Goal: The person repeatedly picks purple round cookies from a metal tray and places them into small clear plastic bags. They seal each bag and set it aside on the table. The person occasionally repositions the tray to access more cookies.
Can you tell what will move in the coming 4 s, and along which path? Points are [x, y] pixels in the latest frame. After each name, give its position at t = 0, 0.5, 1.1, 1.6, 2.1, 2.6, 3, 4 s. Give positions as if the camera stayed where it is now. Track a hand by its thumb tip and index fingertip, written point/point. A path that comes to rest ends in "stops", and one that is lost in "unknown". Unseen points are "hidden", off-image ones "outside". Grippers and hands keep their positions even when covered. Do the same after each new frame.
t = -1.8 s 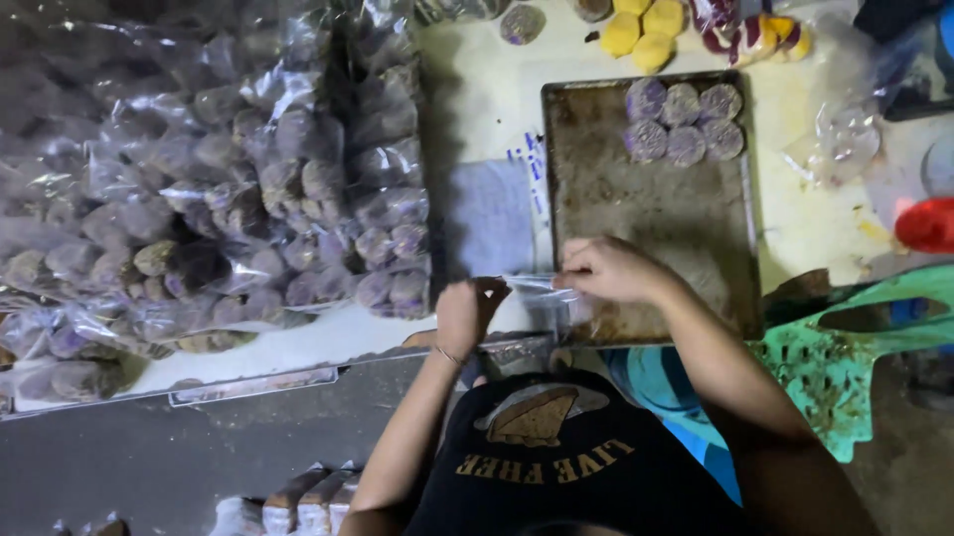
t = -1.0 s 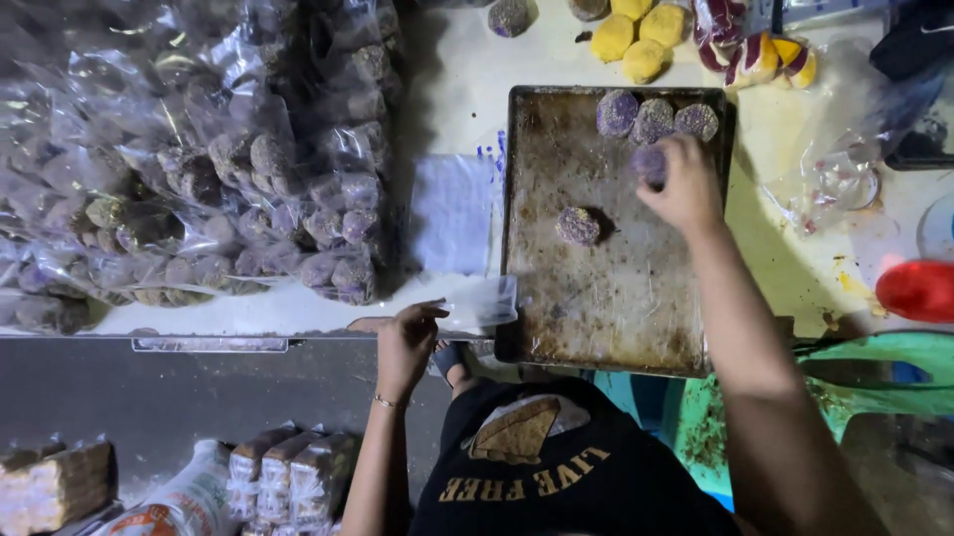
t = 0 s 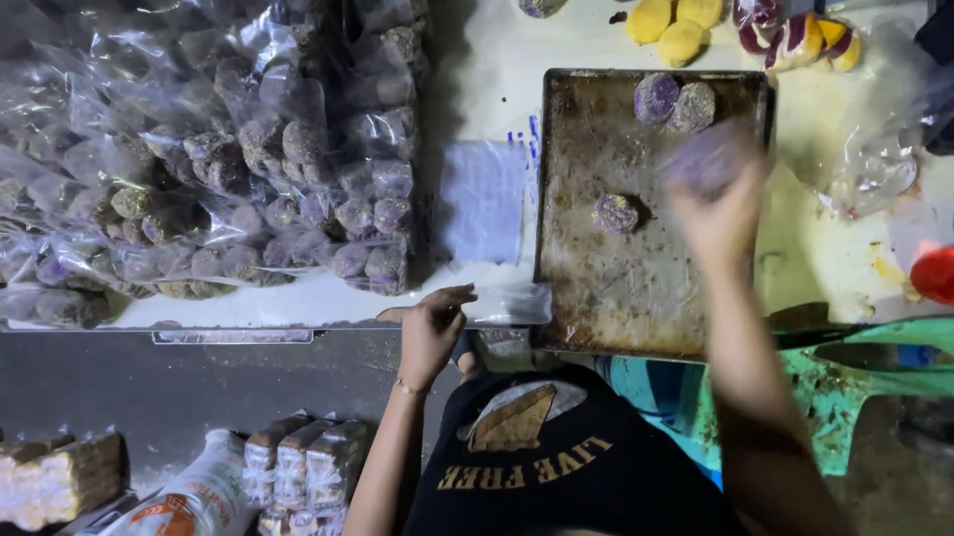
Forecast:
metal baking tray: [650, 214] [650, 214] [650, 214] [650, 214] [650, 214] [650, 214] [681, 200] [310, 179]
clear plastic bag: [507, 305] [474, 302] [452, 275] [464, 286] [444, 293] [319, 210] [290, 156] hidden
purple round cookie: [707, 159] [478, 279] hidden hidden hidden hidden hidden hidden
purple round cookie: [656, 98] [656, 98] [656, 98] [603, 66] [442, 280] hidden hidden hidden
left hand: [459, 314]/[475, 301] [464, 298]/[484, 262] [485, 321]/[493, 280] [444, 299]/[451, 251] [441, 300]/[443, 269] [262, 219]/[257, 225] [436, 248]/[446, 235] [287, 495]/[283, 491]
right hand: [673, 168]/[731, 136] [491, 302]/[496, 247] [489, 313]/[481, 296] [587, 126]/[594, 64] [466, 283]/[461, 264] [480, 305]/[473, 292] [661, 337]/[652, 331] [361, 365]/[362, 325]

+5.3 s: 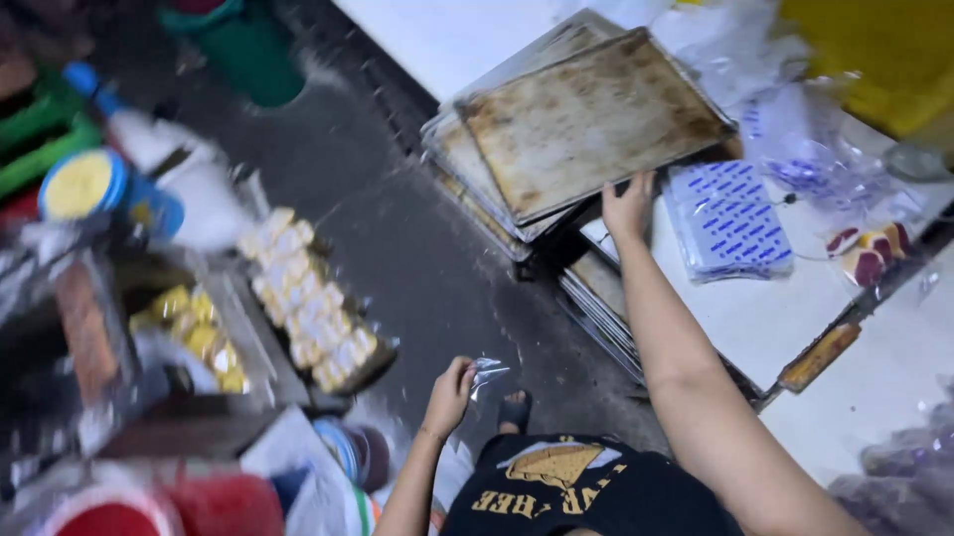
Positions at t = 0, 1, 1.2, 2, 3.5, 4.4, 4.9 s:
clear plastic bag: [487, 375] outside outside outside outside outside outside
left hand: [475, 372]/[477, 367] outside outside outside outside outside outside
right hand: [608, 186]/[644, 166] outside outside outside outside outside outside

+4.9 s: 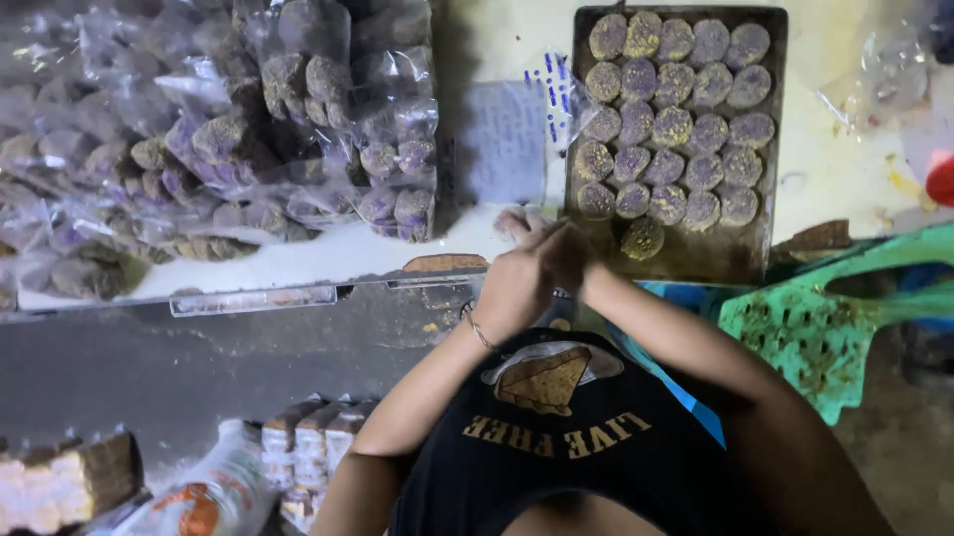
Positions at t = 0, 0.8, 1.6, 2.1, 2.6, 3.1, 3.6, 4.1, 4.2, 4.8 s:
clear plastic bag: [522, 231] [535, 247] [340, 175] hidden hidden hidden hidden hidden hidden hidden
clear plastic bag: hidden hidden hidden [393, 274] [535, 274] [544, 293] [554, 288] [537, 290] [529, 289] [513, 273]
stack of purple cookies: hidden hidden hidden hidden [744, 200] [748, 206] [723, 206] [681, 164] [661, 215] hidden
left hand: [545, 269]/[563, 228] [507, 251]/[521, 202] [255, 243]/[255, 221] [399, 228]/[391, 228] [504, 242]/[523, 236] [498, 284]/[516, 275] [507, 281]/[526, 271] [501, 273]/[519, 265] [503, 267]/[512, 262] [528, 239]/[540, 215]
right hand: [534, 238]/[521, 233] [565, 184]/[575, 144] [331, 139]/[327, 143] [419, 250]/[419, 253] [626, 257]/[612, 242] [729, 220]/[742, 194] [709, 219]/[724, 200] [656, 202]/[673, 181] [642, 234]/[667, 206] [550, 258]/[533, 236]

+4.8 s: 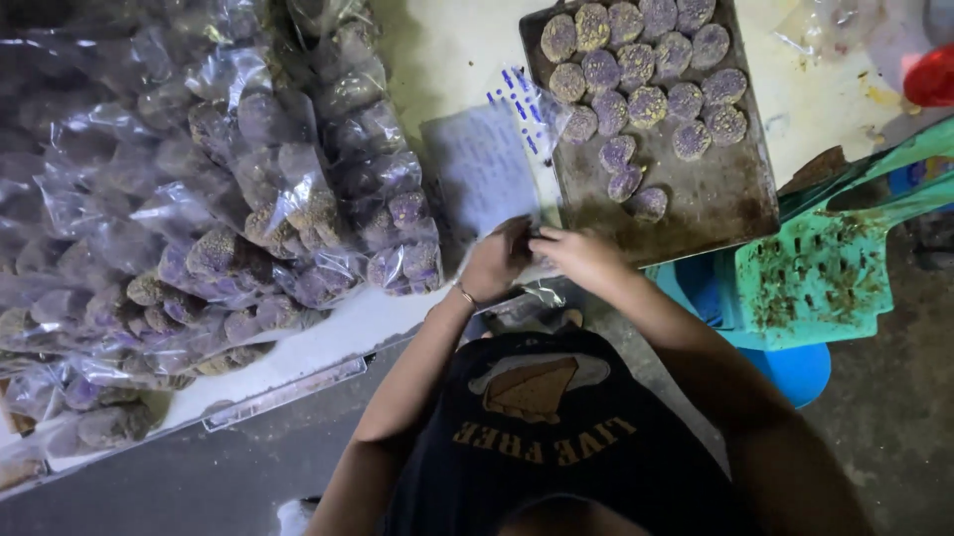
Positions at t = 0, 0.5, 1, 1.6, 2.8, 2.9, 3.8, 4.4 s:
clear plastic bag: [529, 290] [555, 240] [581, 238] [507, 254] hidden hidden hidden hidden
clear plastic bag: hidden hidden hidden hidden [489, 157] [501, 174] [624, 281] [554, 294]
stack of purple cookies: hidden hidden hidden hidden [728, 85] [728, 85] [728, 85] [686, 92]
left hand: [536, 255]/[540, 228] [540, 272]/[543, 215] [555, 272]/[557, 212] [482, 268]/[487, 252] [520, 191]/[520, 186] [517, 194]/[516, 189] [568, 243]/[568, 263] [507, 276]/[522, 262]
right hand: [560, 264]/[537, 248] [665, 169]/[654, 161] [688, 155]/[669, 101] [527, 246]/[521, 237] [533, 204]/[518, 173] [528, 185]/[514, 174] [652, 231]/[661, 236] [673, 117]/[685, 85]

